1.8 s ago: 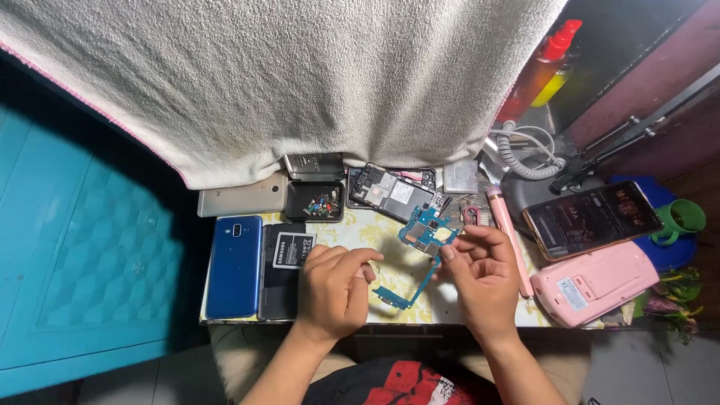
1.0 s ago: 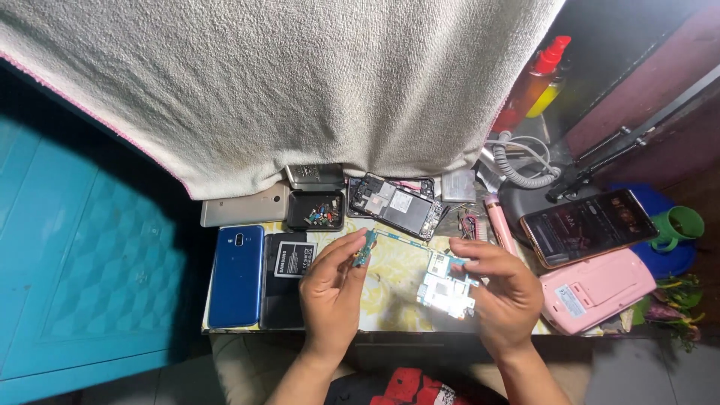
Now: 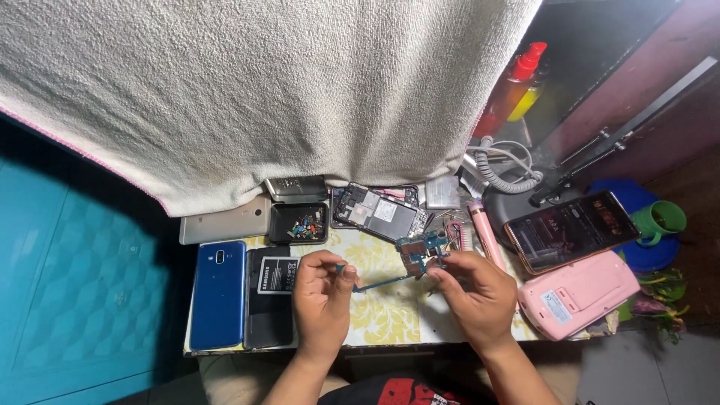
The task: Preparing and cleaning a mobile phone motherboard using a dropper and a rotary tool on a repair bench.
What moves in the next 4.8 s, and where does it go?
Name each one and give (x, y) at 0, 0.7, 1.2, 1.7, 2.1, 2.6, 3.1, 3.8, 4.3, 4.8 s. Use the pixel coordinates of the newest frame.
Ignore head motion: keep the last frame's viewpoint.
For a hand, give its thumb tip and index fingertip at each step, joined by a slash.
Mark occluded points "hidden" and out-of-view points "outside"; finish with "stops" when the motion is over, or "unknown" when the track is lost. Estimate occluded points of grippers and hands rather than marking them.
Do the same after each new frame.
blue phone motherboard: (414, 261) (413, 254) (423, 266) (416, 272) (398, 270) (349, 264) stops
left hand: (351, 269)/(339, 261) (346, 262)/(345, 248) (402, 310)/(391, 282) (372, 284)/(382, 263) (404, 298)/(382, 247) (327, 254)/(387, 264) (322, 253)/(382, 263) (325, 251)/(380, 258) stops
right hand: (432, 273)/(444, 261) (439, 263)/(444, 254) (457, 259)/(451, 249) (445, 256)/(437, 247) (424, 269)/(419, 255) (494, 248)/(496, 237) (479, 222)/(479, 218) (461, 268)/(478, 268) (454, 267)/(460, 261) (489, 272)/(486, 259)

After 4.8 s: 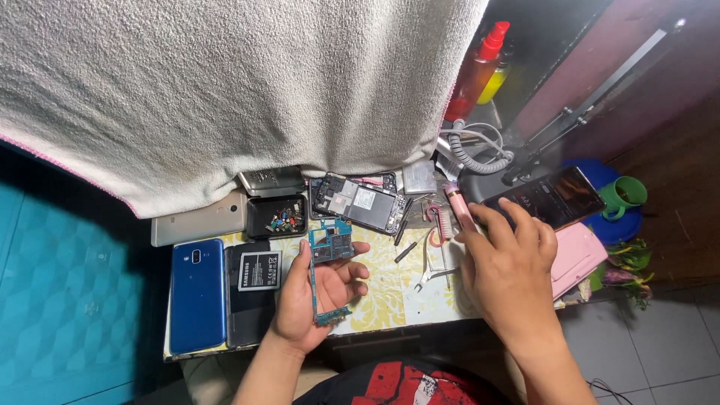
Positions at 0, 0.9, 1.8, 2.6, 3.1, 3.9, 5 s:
blue phone motherboard: (330, 251) (330, 250) (331, 252) (330, 253) (335, 250) (345, 251) (350, 255)
small pink brush: (441, 220) (436, 196) (416, 172) stops
thin black pry tool: hidden hidden (444, 222) (444, 222) (434, 216) (369, 238) (370, 236)
left hand: (302, 242)/(359, 244) (303, 241)/(362, 247) (304, 242)/(362, 246) (302, 243)/(360, 247) (307, 238)/(366, 241) (322, 243)/(374, 264) (327, 245)/(374, 247)
right hand: (466, 252)/(463, 239) (449, 210)/(468, 202) (438, 160)/(455, 168) (441, 190)/(448, 187) (455, 224)/(463, 226) (381, 244)/(379, 247) (381, 248)/(382, 251)

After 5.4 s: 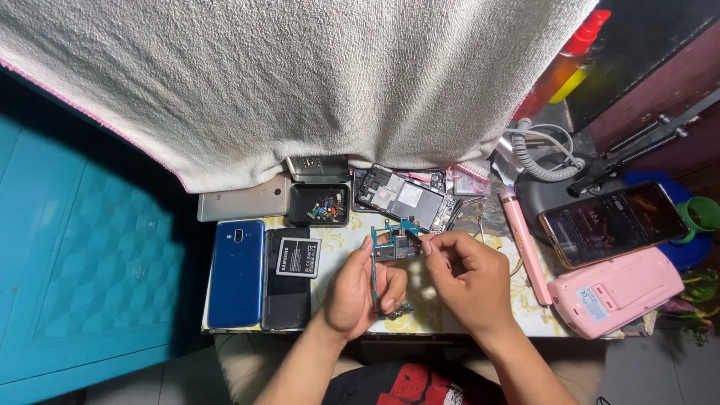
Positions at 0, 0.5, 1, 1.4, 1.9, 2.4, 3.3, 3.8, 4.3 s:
left hand: (371, 239)/(421, 246) (375, 239)/(424, 241) (375, 238)/(426, 251) (373, 238)/(415, 265) (370, 235)/(398, 291) (372, 233)/(406, 283) (374, 236)/(413, 238) (370, 235)/(409, 230) (371, 237)/(408, 227)
right hand: (428, 248)/(427, 249) (438, 240)/(437, 240) (434, 246)/(434, 244) (428, 249)/(428, 239) (426, 249)/(424, 236) (434, 245)/(433, 232) (441, 245)/(433, 233) stops

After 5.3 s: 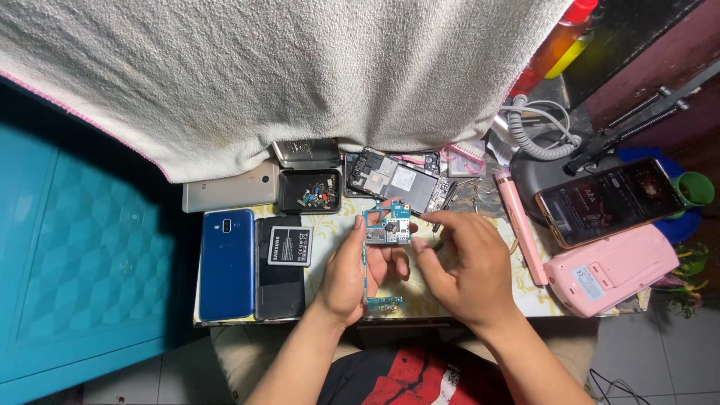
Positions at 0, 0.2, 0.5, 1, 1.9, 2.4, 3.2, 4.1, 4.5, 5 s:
blue phone motherboard: (386, 234) (381, 232) (381, 229) (364, 230) (381, 240) (392, 234) (389, 248) (396, 249) (401, 243) (402, 244)
thin black pry tool: hidden hidden hidden (430, 187) (415, 228) (405, 259) (395, 226) (408, 228) (413, 222) (412, 224)
small phone camera module: (390, 227) (390, 227) (386, 224) (415, 182) stops
left hand: (359, 219)/(400, 212) (359, 215)/(399, 208) (358, 211)/(403, 204) (332, 221)/(371, 209) (355, 224)/(381, 217) (385, 246)/(407, 211) (374, 218)/(421, 218) (388, 217)/(424, 242) (396, 214)/(429, 230) (394, 213)/(429, 231)
right hand: (422, 238)/(426, 218) (394, 236)/(398, 219) (389, 233)/(393, 222) (424, 190)/(424, 177) (406, 244)/(405, 241) (390, 268)/(400, 254) (414, 243)/(407, 231) (418, 243)/(412, 228) (427, 229)/(420, 226) (429, 230)/(419, 228)

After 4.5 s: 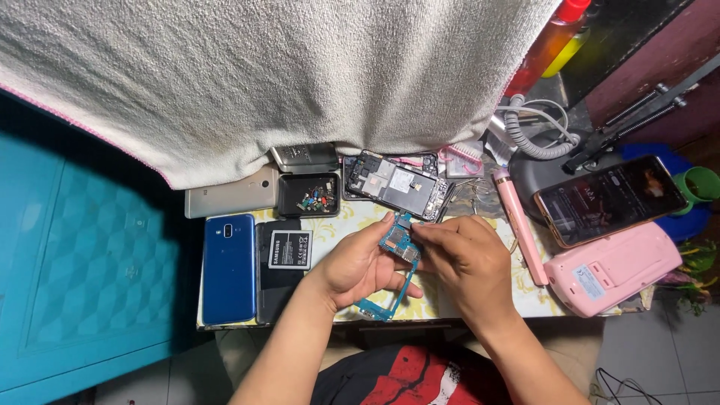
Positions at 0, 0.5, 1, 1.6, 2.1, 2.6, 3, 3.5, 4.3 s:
blue phone motherboard: (401, 247) (401, 249) (329, 243) (339, 247) (338, 245) (337, 244) (338, 243) (355, 245) (384, 249)
thin black pry tool: (411, 227) (410, 229) hidden hidden (391, 222) (412, 213) (428, 205) (444, 205) (477, 204)
left hand: (394, 218)/(429, 234) (393, 218)/(428, 235) (299, 222)/(349, 203) (310, 232)/(358, 210) (308, 231)/(358, 209) (305, 230)/(356, 208) (307, 229)/(358, 208) (324, 227)/(375, 208) (357, 228)/(398, 205)
right hand: (425, 234)/(417, 231) (427, 235)/(417, 232) (420, 242)/(417, 231) (403, 222)/(400, 218) (396, 230)/(394, 220) (398, 228)/(401, 212) (426, 208)/(430, 205) (472, 248)/(476, 240) (470, 237)/(469, 225)

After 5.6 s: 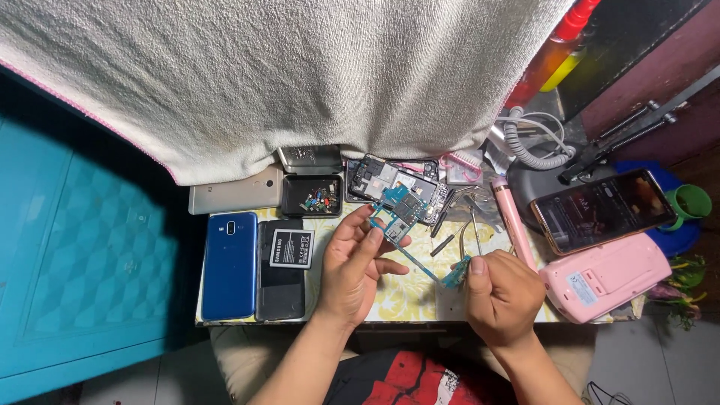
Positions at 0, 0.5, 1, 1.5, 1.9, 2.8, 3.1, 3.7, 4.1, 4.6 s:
blue phone motherboard: (403, 220) (400, 221) (394, 221) (395, 220) (356, 244) (361, 304) (357, 300) (353, 230) (362, 221) (364, 222)
left hand: (378, 234)/(373, 210) (372, 236)/(372, 214) (368, 234)/(368, 214) (367, 230)/(366, 209) (346, 267)/(332, 263) (380, 332)/(339, 288) (367, 337)/(338, 272) (355, 240)/(367, 236) (354, 234)/(361, 233) (360, 240)/(378, 237)
right hand: (480, 260)/(479, 294) (474, 257)/(480, 292) (488, 273)/(464, 288) (479, 279)/(446, 264) (439, 261)/(423, 247) (441, 257)/(433, 266) (440, 254)/(427, 264) (404, 281)/(419, 283) (406, 288)/(404, 296) (437, 263)/(436, 238)

